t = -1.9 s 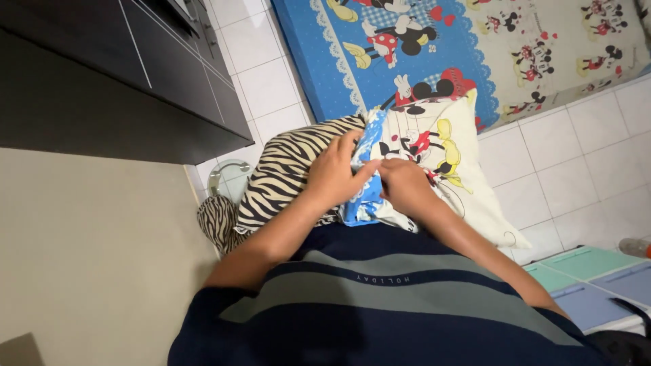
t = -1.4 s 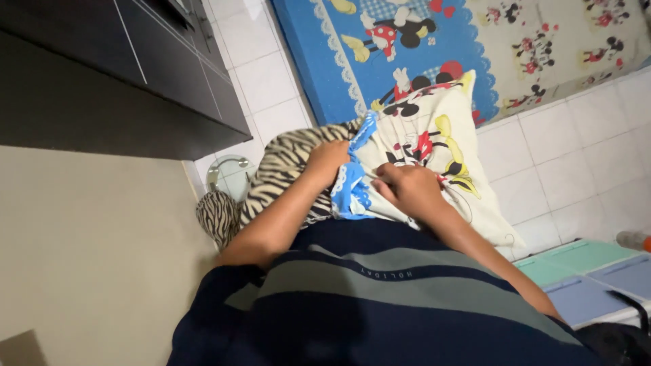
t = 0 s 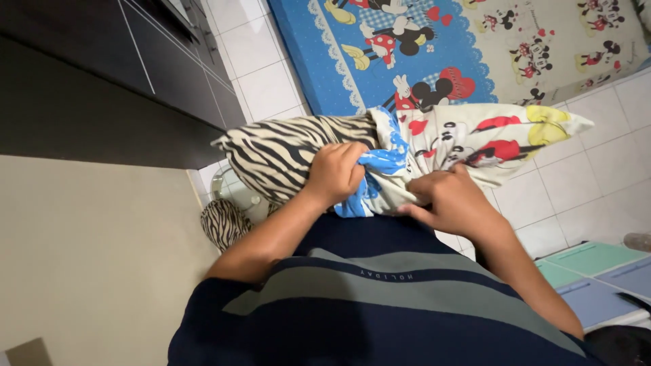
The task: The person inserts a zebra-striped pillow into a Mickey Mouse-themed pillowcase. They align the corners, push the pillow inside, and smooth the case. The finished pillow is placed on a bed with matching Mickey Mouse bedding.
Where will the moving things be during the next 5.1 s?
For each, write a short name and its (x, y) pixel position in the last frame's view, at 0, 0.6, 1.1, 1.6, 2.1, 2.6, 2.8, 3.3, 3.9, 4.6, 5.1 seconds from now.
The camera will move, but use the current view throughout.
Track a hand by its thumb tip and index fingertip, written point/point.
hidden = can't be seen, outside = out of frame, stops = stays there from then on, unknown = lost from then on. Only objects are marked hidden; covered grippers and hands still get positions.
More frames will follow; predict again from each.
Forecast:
zebra-striped pillow: (285, 153) (280, 156) (282, 174) (312, 154) (299, 158) (311, 126) (315, 130) (301, 124) (290, 143) (309, 141) (286, 171)
Mickey Mouse pillowcase: (448, 153) (455, 168) (458, 173) (446, 171) (440, 170) (430, 149) (433, 142) (452, 137) (450, 144) (434, 170) (444, 169)
left hand: (358, 164)/(367, 154) (378, 183)/(348, 173) (367, 165)/(364, 155) (372, 176)/(356, 169) (343, 158)/(348, 148) (352, 167)/(351, 158) (359, 204)/(355, 196) (366, 154)/(376, 150) (371, 152)/(375, 144) (304, 159)/(305, 150) (355, 161)/(345, 164)
right hand: (408, 209)/(411, 194) (392, 186)/(381, 166) (400, 200)/(398, 186) (398, 166)/(399, 162) (387, 187)/(391, 182) (418, 153)/(421, 125) (416, 151)/(421, 134) (401, 173)/(417, 181) (410, 186)/(424, 191) (386, 199)/(398, 178) (386, 214)/(395, 194)

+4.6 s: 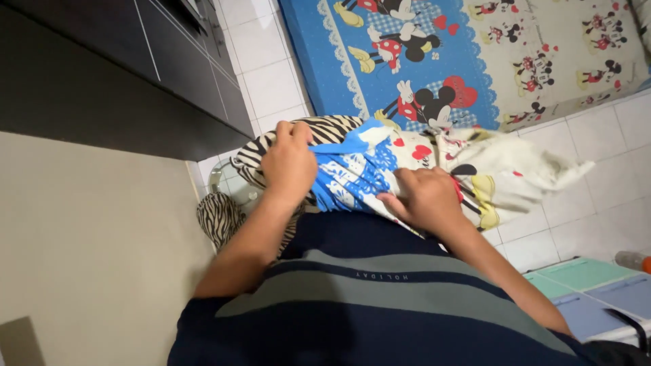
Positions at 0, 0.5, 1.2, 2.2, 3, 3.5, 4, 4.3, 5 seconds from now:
zebra-striped pillow: (310, 134) (285, 163) (302, 138) (323, 119) (289, 107) (276, 136) (298, 143) (309, 152) (352, 157)
Mickey Mouse pillowcase: (432, 171) (442, 171) (435, 172) (463, 141) (457, 157) (455, 164) (453, 160) (454, 165) (466, 139)
left hand: (304, 152)/(306, 143) (355, 157)/(345, 160) (335, 157)/(334, 149) (365, 193)/(364, 205) (332, 136)/(343, 134) (337, 149)/(346, 132) (344, 165)/(361, 159) (371, 162)/(391, 164) (375, 195)/(364, 197)
right hand: (383, 197)/(396, 177) (382, 212)/(392, 193) (389, 159)/(391, 158) (414, 149)/(417, 119) (396, 186)/(399, 180) (401, 200)/(403, 195) (399, 190)/(407, 179) (354, 191)/(381, 160) (427, 164)/(431, 172)

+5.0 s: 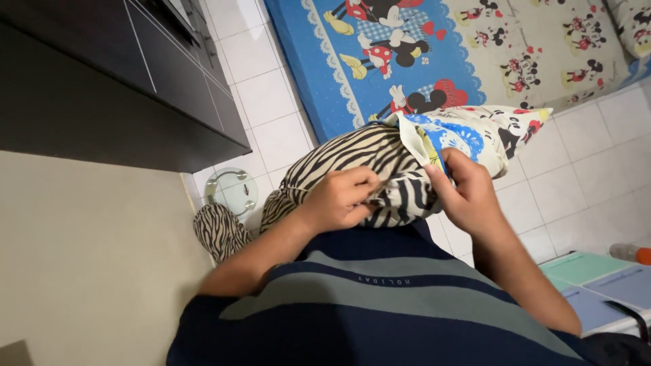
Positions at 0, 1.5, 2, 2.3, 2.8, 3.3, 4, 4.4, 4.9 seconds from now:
zebra-striped pillow: (356, 163) (372, 189) (373, 207) (374, 218) (310, 191) (341, 203) (364, 221) (364, 206) (352, 214)
Mickey Mouse pillowcase: (468, 140) (468, 136) (459, 145) (457, 149) (392, 142) (387, 135) (376, 143) (380, 146) (364, 163)
left hand: (381, 199)/(369, 202) (386, 157)/(404, 145) (387, 163)/(379, 170) (397, 168)/(403, 173) (415, 186)/(419, 193) (403, 170)/(409, 164) (392, 167)/(398, 181) (325, 163)/(343, 142) (341, 193)/(347, 185)
right hand: (431, 166)/(434, 174) (415, 182)/(418, 190) (433, 210)/(435, 219) (445, 215)/(453, 235) (448, 203)/(445, 207) (438, 209)/(422, 172) (435, 192)/(421, 178) (445, 184)/(436, 173) (400, 194)/(382, 181)

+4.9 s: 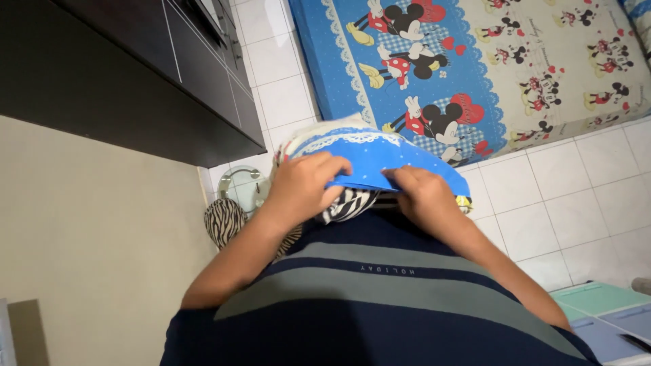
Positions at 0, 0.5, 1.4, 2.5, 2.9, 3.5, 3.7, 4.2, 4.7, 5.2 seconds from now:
zebra-striped pillow: (351, 203) (375, 154) (399, 126) (412, 121) (435, 127) (481, 148) (497, 157) (524, 118) (545, 129) (540, 170)
Mickey Mouse pillowcase: (366, 155) (395, 125) (414, 131) (382, 156) (379, 159) (382, 160) (377, 156) (390, 151) (399, 154) (394, 172)
left hand: (341, 180)/(347, 173) (355, 135)/(344, 136) (364, 149)/(345, 115) (390, 162)/(393, 140) (362, 157)/(373, 142) (387, 164)/(391, 146) (369, 181)/(358, 139) (388, 148)/(369, 156) (338, 162)/(335, 164) (354, 217)/(340, 198)
right hand: (400, 190)/(384, 175) (414, 105)/(399, 108) (376, 187)/(376, 186) (401, 176)/(404, 177) (438, 184)/(439, 190) (412, 160)/(410, 161) (430, 169)/(430, 168) (388, 163)/(398, 147) (406, 171)/(426, 160) (420, 157)/(421, 160)

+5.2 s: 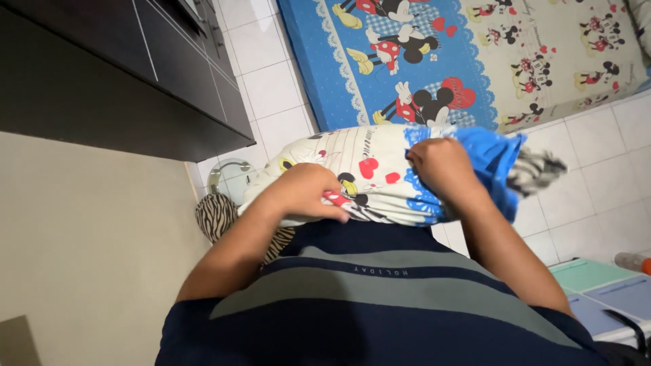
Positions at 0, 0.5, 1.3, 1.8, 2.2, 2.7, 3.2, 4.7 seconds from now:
zebra-striped pillow: (534, 171) (518, 210) hidden hidden hidden hidden hidden (385, 130)
Mickey Mouse pillowcase: (387, 173) (395, 173) (386, 151) (385, 163) (383, 170) (382, 173) (383, 155) (429, 118)
left hand: (347, 222)/(331, 202) (361, 138)/(359, 143) (357, 176)/(360, 140) (362, 163)/(360, 168) (348, 160)/(357, 134) (369, 167)/(363, 166) (354, 147)/(364, 123) (344, 173)/(364, 177)
right hand: (412, 156)/(414, 159) (398, 193)/(404, 197) (368, 202)/(374, 205) (389, 173)/(397, 135) (393, 195)/(397, 190) (400, 154)/(404, 124) (377, 170)/(379, 169) (403, 170)/(433, 122)

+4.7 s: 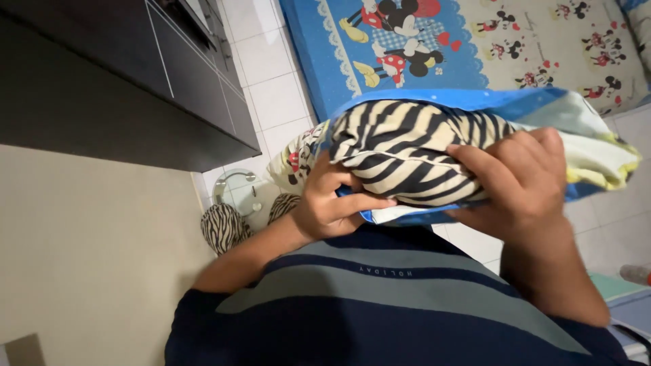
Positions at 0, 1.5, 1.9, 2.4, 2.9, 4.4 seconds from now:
zebra-striped pillow: (412, 153) (418, 210) (430, 185) (414, 183) (324, 188) hidden
Mickey Mouse pillowcase: (458, 142) (484, 187) (483, 190) (435, 196) (408, 184) (387, 153)
left hand: (369, 195)/(391, 200) (391, 240)/(386, 241) (396, 195)/(391, 191) (349, 206)/(355, 193) (388, 204)/(405, 196) (386, 177)/(389, 161)
right hand: (431, 193)/(461, 146) (450, 234)/(431, 235) (448, 246)/(447, 239) (438, 226)/(446, 219) (436, 209)/(449, 196) (454, 208)/(507, 150)

